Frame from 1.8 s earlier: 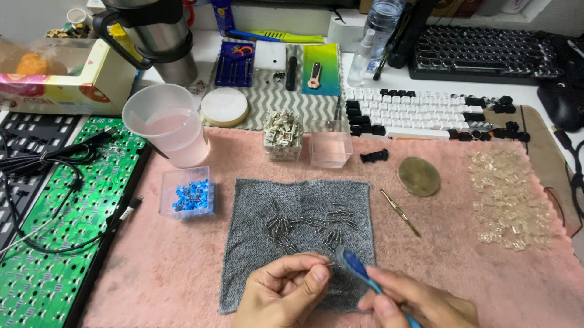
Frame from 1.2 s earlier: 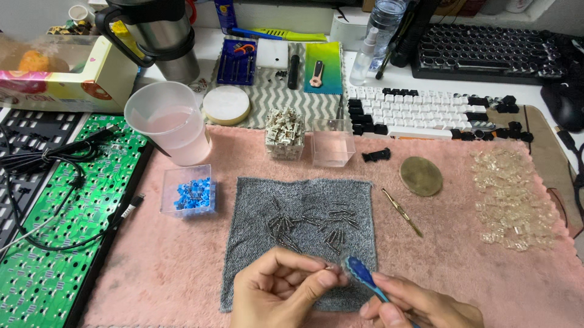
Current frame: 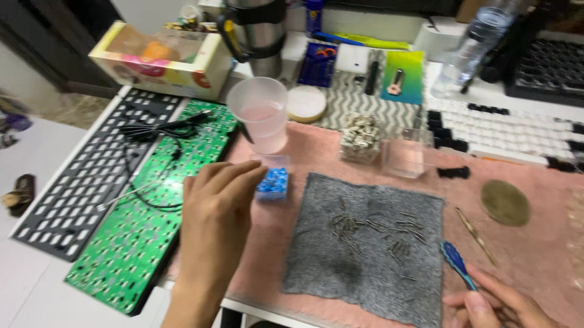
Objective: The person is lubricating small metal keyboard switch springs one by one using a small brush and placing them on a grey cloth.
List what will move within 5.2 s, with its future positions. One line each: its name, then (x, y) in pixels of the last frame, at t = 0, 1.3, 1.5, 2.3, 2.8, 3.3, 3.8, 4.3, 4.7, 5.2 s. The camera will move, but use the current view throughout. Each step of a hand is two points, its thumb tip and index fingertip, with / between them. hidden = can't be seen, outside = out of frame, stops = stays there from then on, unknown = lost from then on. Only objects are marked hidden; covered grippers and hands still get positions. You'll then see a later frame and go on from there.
blue and grey toothbrush: hidden (440, 304) (440, 305) (444, 307) (438, 305) (426, 300) (455, 293) (509, 312) (506, 315) (453, 303)
left hand: (258, 188)/(269, 172) (393, 280)/(392, 289) (392, 277)/(393, 281) (393, 286)/(395, 268) (384, 291)/(376, 280) (386, 289)/(380, 276) (260, 179)/(266, 169) (397, 272)/(391, 266) (412, 288)/(406, 281) (397, 274)/(398, 277)

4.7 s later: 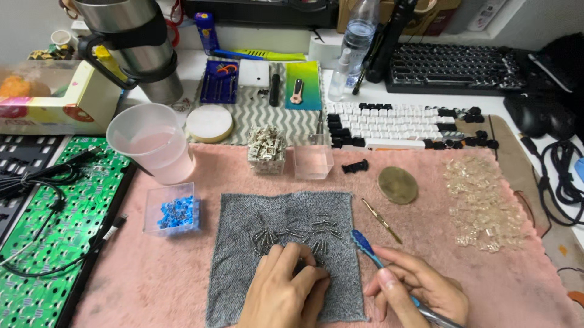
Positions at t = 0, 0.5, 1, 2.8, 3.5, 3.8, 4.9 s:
blue and grey toothbrush: (401, 286) (364, 287) (359, 296) hidden hidden hidden (357, 285)
small metal spring: hidden (319, 265) (316, 265) (312, 278) hidden hidden hidden
left hand: (330, 284)/(324, 279) (315, 275)/(317, 277) (313, 275)/(317, 272) (309, 293)/(306, 276) (148, 216)/(155, 200) (255, 271)/(252, 269) (312, 281)/(317, 268)
right hand: (383, 276)/(376, 253) (353, 291)/(344, 263) (359, 306)/(348, 269) unknown

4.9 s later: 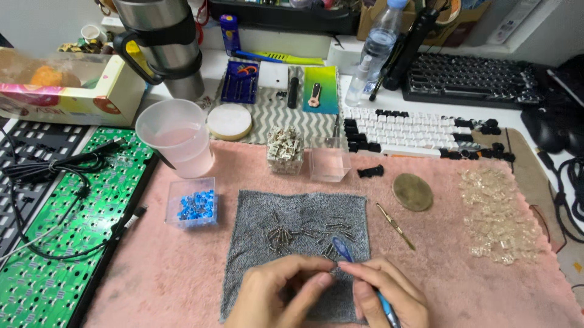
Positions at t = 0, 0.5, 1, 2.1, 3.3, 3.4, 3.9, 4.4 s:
blue and grey toothbrush: (374, 290) (376, 290) (377, 291) (382, 296) (385, 297) (384, 296) (380, 302) (372, 310)
tangled bunch of metal springs: (335, 267) (342, 286) (345, 285) (348, 300) (344, 286) (343, 286) (335, 281) (320, 260)
left hand: (329, 283)/(334, 271) (336, 298)/(324, 257) (339, 298)/(328, 265) (343, 309)/(349, 294) (334, 295)/(328, 278) (334, 296)/(328, 279) (334, 296)/(326, 280) (321, 275)/(310, 262)
right hand: (358, 285)/(341, 270) (347, 292)/(345, 281) (350, 296)/(349, 288) (358, 300)/(356, 298) (356, 297)/(353, 291) (354, 296)/(354, 289) (350, 300)/(351, 292) (360, 311)/(359, 275)

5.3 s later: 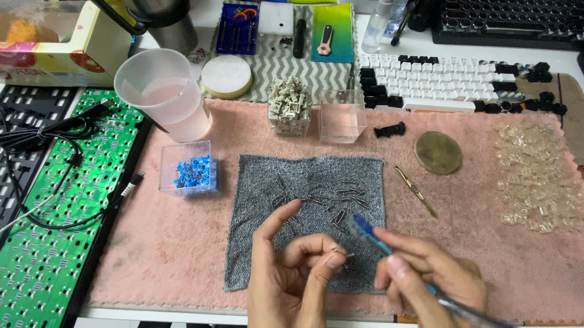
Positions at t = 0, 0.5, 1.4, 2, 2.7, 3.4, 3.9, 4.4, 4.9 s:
blue and grey toothbrush: (416, 275) (410, 266) (409, 267) (411, 264) (401, 263) (400, 265) (402, 266) (402, 257) (427, 273)
tangled bunch of metal springs: (343, 253) (352, 259) (361, 255) (363, 250) (357, 255) (356, 257) (360, 262) (361, 258) (385, 268)
left hand: (340, 257)/(297, 207) (349, 264)/(317, 210) (358, 268)/(360, 246) (358, 260)/(360, 240) (354, 267)/(356, 246) (356, 273)/(355, 251) (360, 276)/(361, 254) (357, 264)/(369, 248) (387, 282)/(387, 266)
right hand: (390, 276)/(375, 241) (384, 259)/(366, 238) (368, 266)/(371, 255) (368, 266)/(372, 252) (371, 265)/(363, 259) (368, 269)/(362, 253) (360, 275)/(362, 260) (366, 264)/(364, 259) (391, 269)/(376, 256)

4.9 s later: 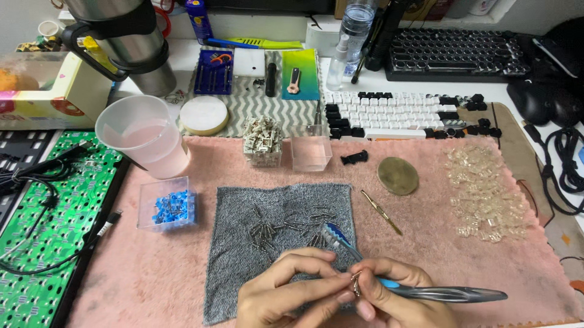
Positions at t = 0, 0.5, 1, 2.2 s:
blue and grey toothbrush: (397, 288) (392, 292) (388, 279) (403, 285)
tangled bunch of metal springs: (356, 285) (351, 295) (354, 303) (328, 273)
left hand: (352, 296)/(351, 282) (350, 304)/(348, 286) (354, 305)/(348, 302) (326, 284)/(291, 247)
right hand: (365, 287)/(351, 276) (360, 297)/(347, 282) (358, 300)/(364, 291) (380, 279)/(366, 259)

